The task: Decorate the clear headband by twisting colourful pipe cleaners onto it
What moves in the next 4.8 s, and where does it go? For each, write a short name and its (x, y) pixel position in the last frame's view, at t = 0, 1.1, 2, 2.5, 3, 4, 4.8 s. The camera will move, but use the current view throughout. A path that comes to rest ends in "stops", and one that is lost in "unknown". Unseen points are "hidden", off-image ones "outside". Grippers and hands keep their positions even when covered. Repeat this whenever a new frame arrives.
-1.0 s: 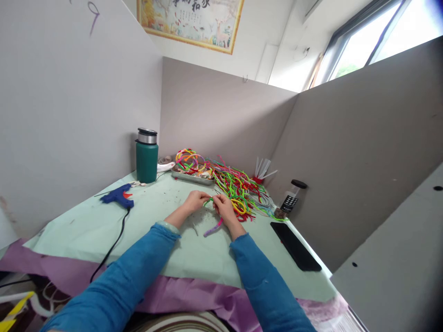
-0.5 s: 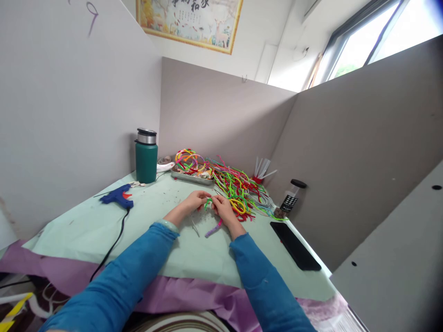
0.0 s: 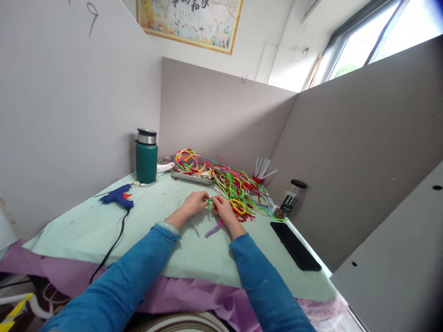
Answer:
green pipe cleaner: (210, 204) (206, 198) (212, 195) (212, 202) (210, 205) (209, 207) (211, 203)

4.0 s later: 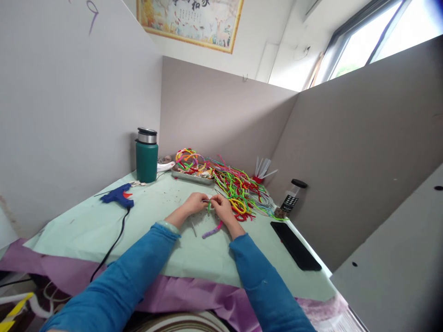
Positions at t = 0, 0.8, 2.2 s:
green pipe cleaner: (209, 207) (211, 203) (211, 197)

